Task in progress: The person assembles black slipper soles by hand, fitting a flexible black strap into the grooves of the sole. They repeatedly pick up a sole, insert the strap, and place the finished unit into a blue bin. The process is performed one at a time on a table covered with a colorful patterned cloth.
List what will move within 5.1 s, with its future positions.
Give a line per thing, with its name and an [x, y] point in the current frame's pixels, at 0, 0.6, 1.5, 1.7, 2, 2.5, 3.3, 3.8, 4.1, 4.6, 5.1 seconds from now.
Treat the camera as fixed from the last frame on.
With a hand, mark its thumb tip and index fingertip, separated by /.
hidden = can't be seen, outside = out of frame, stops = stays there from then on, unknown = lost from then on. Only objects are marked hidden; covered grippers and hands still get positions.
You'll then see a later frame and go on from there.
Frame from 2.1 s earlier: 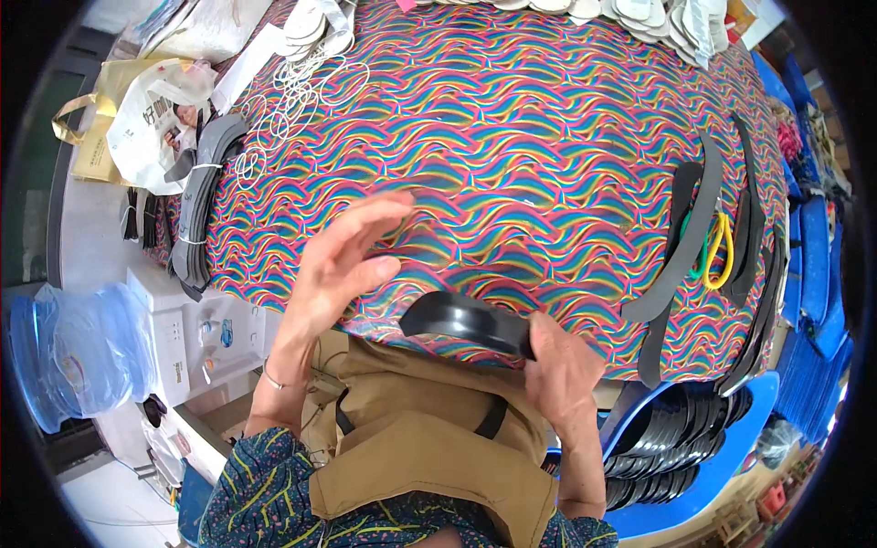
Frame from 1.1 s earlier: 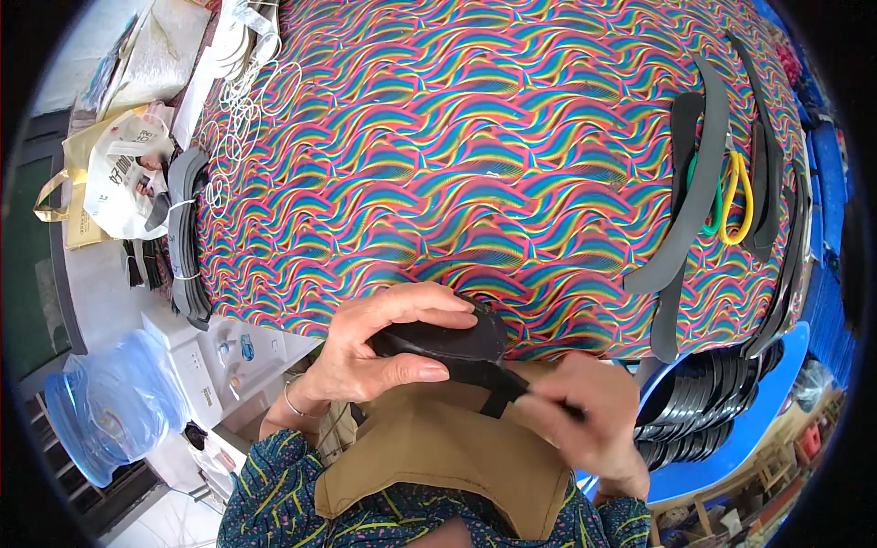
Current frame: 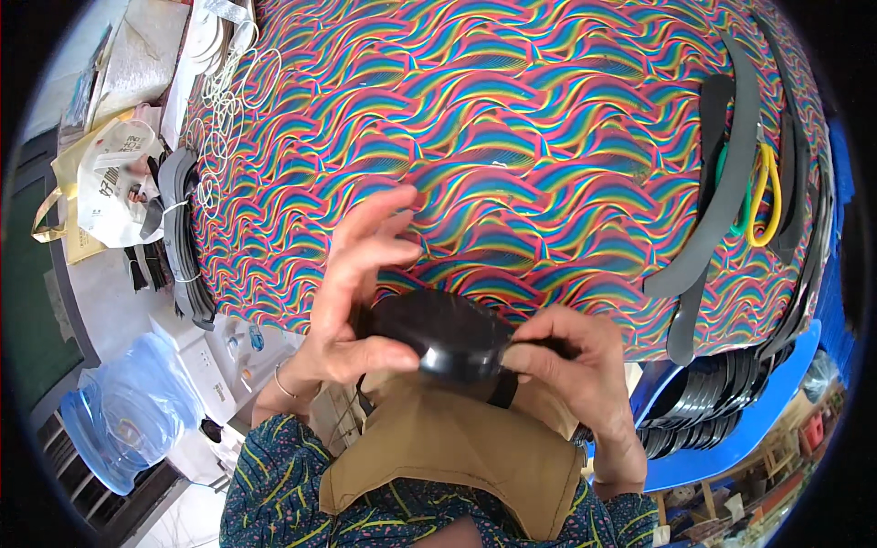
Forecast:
black plastic heel sole piece: [436, 333] [465, 348] [397, 452] [407, 431] [422, 410] [457, 399] [558, 403] [570, 387] [568, 363] [568, 358] [545, 394]
flexible black strap: [473, 367] [500, 354] [452, 405] [453, 365] [460, 325] [477, 292] [632, 263] [632, 270] [615, 239] [614, 227] [604, 272]
left hand: [434, 354]/[434, 261] [446, 338]/[533, 337] [406, 433]/[374, 401] [413, 409]/[366, 358] [427, 383]/[375, 308] [467, 370]/[423, 284] [581, 372]/[589, 319] [591, 357]/[610, 296] [591, 338]/[597, 255] [594, 332]/[605, 247] [567, 372]/[593, 304]
right hand: [510, 354]/[515, 344] [504, 342]/[508, 337] [564, 429]/[581, 399] [558, 419]/[567, 396] [535, 414]/[548, 391] [553, 396]/[545, 373] [613, 321]/[573, 296] [632, 345]/[598, 326] [633, 374]/[600, 315] [599, 376]/[611, 324] [664, 342]/[669, 318]

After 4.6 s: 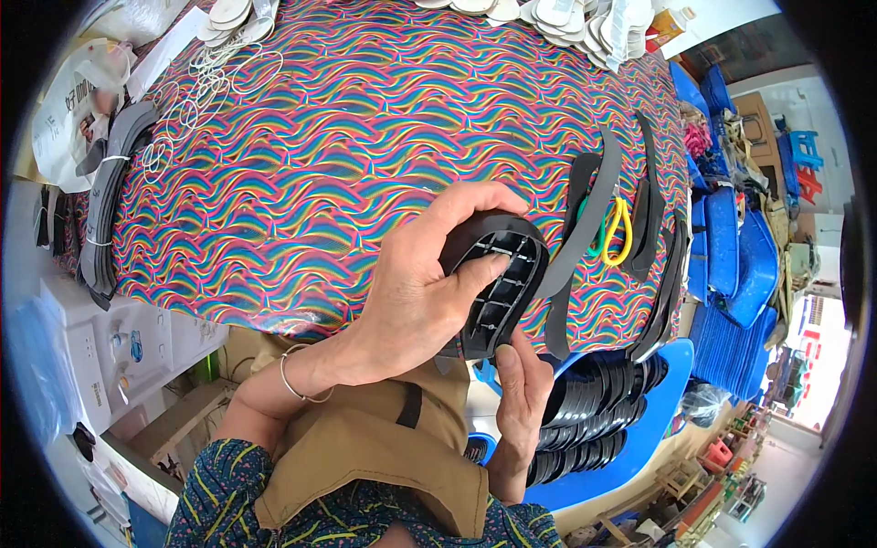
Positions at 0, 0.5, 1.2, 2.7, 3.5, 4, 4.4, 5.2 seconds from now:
black plastic heel sole piece: [493, 284] [481, 310] [485, 273] [472, 314] [462, 305] [467, 295] [442, 315] [455, 288]
flexible black strap: [511, 222] [501, 258] [525, 219] [511, 261] [498, 241] [494, 226] [478, 251] [483, 222]
left hand: [508, 264]/[515, 209] [494, 293]/[509, 240] [505, 256]/[524, 209] [489, 298]/[513, 261] [480, 285]/[504, 245] [480, 275]/[500, 233] [458, 296]/[478, 247] [469, 263]/[483, 220]
right hand: [499, 347]/[502, 313] [544, 331]/[546, 310] [536, 338]/[554, 313] [575, 310]/[571, 297] [502, 343]/[503, 325] [507, 328]/[508, 308] [541, 321]/[545, 298] [479, 336]/[484, 307]

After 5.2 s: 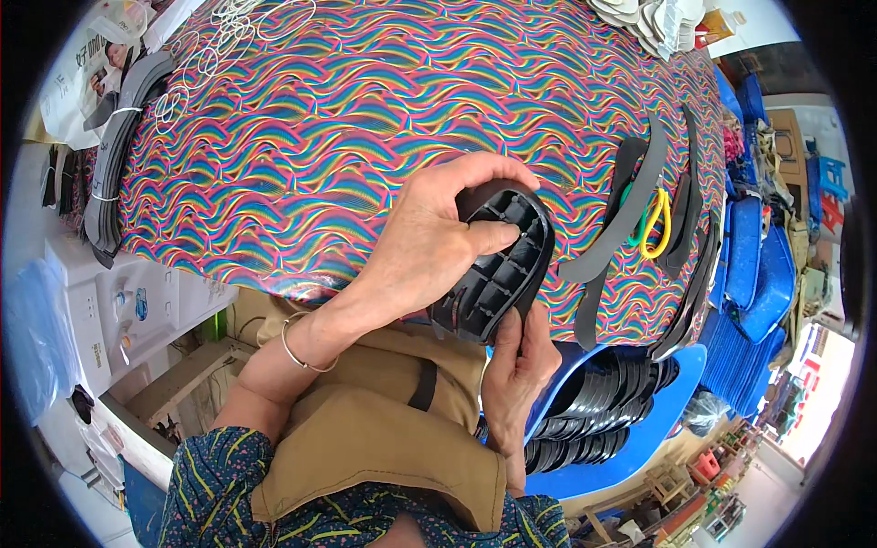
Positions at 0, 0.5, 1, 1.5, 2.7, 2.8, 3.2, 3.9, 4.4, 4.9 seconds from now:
black plastic heel sole piece: [493, 263] [516, 258] [527, 274] [512, 281] [501, 293] [507, 282] [537, 271] [565, 254] [546, 263] [536, 259]
flexible black strap: [528, 193] [538, 191] [555, 226] [529, 227] [526, 233] [532, 219] [557, 196] [595, 193] [573, 199] [562, 196]
left hand: [512, 236]/[531, 191] [528, 231]/[540, 180] [536, 246]/[548, 203] [518, 248]/[512, 188] [522, 263]/[524, 204] [531, 263]/[536, 190] [492, 185]/[530, 169] [510, 250]/[520, 218] [520, 215]/[529, 183] [518, 226]/[537, 181]
right hand: [509, 317]/[518, 286] [507, 321]/[512, 283] [507, 328]/[518, 282] [550, 333]/[530, 277] [537, 299]/[540, 277] [542, 290]/[544, 269] [590, 286]/[559, 269] [612, 282]/[587, 263] [593, 284]/[564, 271] [583, 277]/[549, 274]

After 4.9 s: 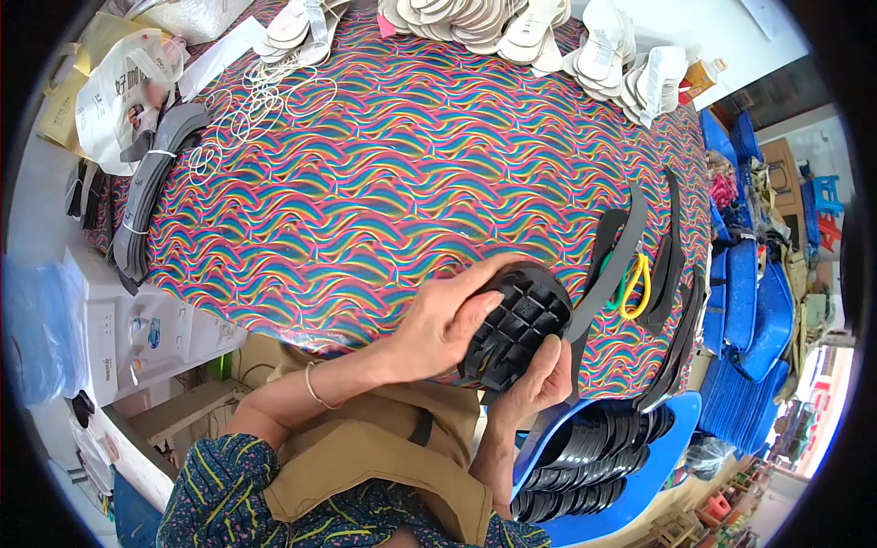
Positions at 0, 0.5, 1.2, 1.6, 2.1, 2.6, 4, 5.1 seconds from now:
black plastic heel sole piece: [517, 325] [499, 319] [442, 376] [453, 364] [469, 339] [483, 325] [495, 319] [476, 346]
flexible black strap: [540, 271] [526, 272] [477, 334] [487, 320] [499, 292] [509, 273] [510, 275] [475, 346]
left hand: [499, 299]/[517, 261] [503, 331]/[517, 269] [455, 383]/[499, 310] [465, 368]/[499, 290] [484, 337]/[490, 256] [489, 321]/[484, 246] [497, 319]/[502, 257] [455, 342]/[493, 283]
right hand: [559, 339]/[532, 338] [526, 353]/[503, 357] [490, 344]/[482, 327] [499, 337]/[503, 306] [526, 324]/[513, 297] [532, 319]/[529, 272] [506, 294]/[529, 276] [477, 360]/[491, 325]

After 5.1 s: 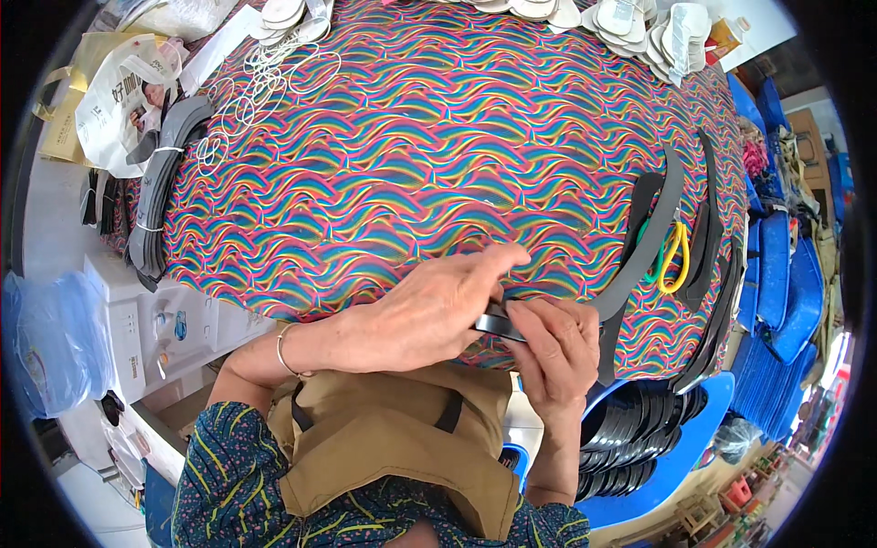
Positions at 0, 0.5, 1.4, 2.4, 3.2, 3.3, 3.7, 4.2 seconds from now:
black plastic heel sole piece: [504, 326] [506, 332] [503, 312] [519, 301] [528, 299] [540, 299] [512, 282] [498, 276]
flexible black strap: [503, 326] [506, 331] [510, 302] [526, 281] [540, 272] [555, 259] [533, 264] [513, 275]
left hand: [482, 321]/[521, 256] [493, 317]/[509, 255] [487, 317]/[499, 260] [477, 291]/[475, 260] [504, 283]/[477, 263] [511, 283]/[484, 242] [502, 286]/[510, 239] [482, 281]/[516, 246]
right hand: [506, 341]/[519, 303] [488, 345]/[501, 305] [504, 327]/[519, 287] [514, 304]/[533, 268] [544, 292]/[558, 265] [576, 292]/[579, 266] [566, 292]/[559, 262] [529, 268]/[541, 249]

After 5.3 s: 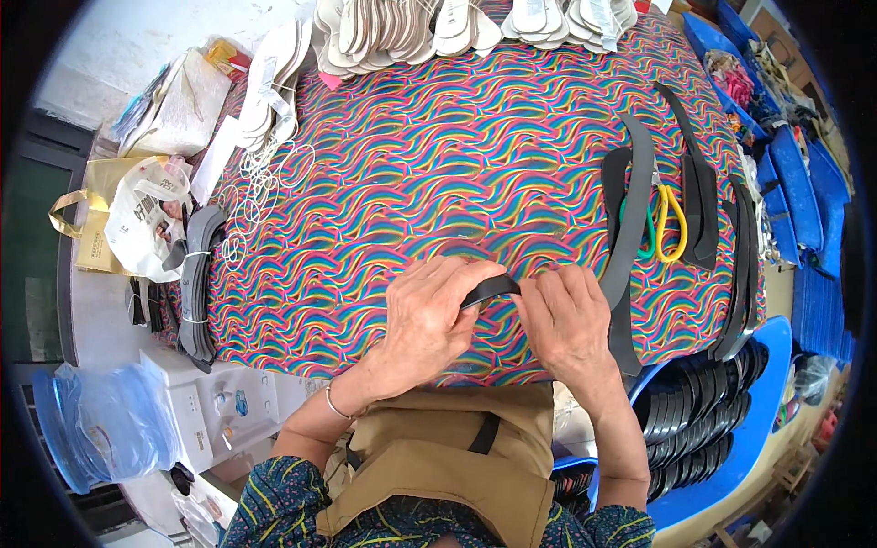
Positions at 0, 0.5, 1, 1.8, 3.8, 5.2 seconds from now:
black plastic heel sole piece: [491, 295] [488, 293] [479, 328] [520, 299] [481, 330] [486, 305]
flexible black strap: [493, 286] [493, 288] [475, 267] [520, 236] [483, 283] [493, 251]
left hand: [475, 299]/[497, 270] [472, 299]/[492, 272] [455, 363]/[474, 356] [427, 265]/[469, 230] [486, 293]/[489, 304] [473, 265]/[499, 244]
right hand: [523, 299]/[531, 291] [507, 309]/[523, 311] [556, 306]/[513, 328] [584, 307]/[555, 277] [522, 298]/[506, 292] [557, 295]/[530, 281]

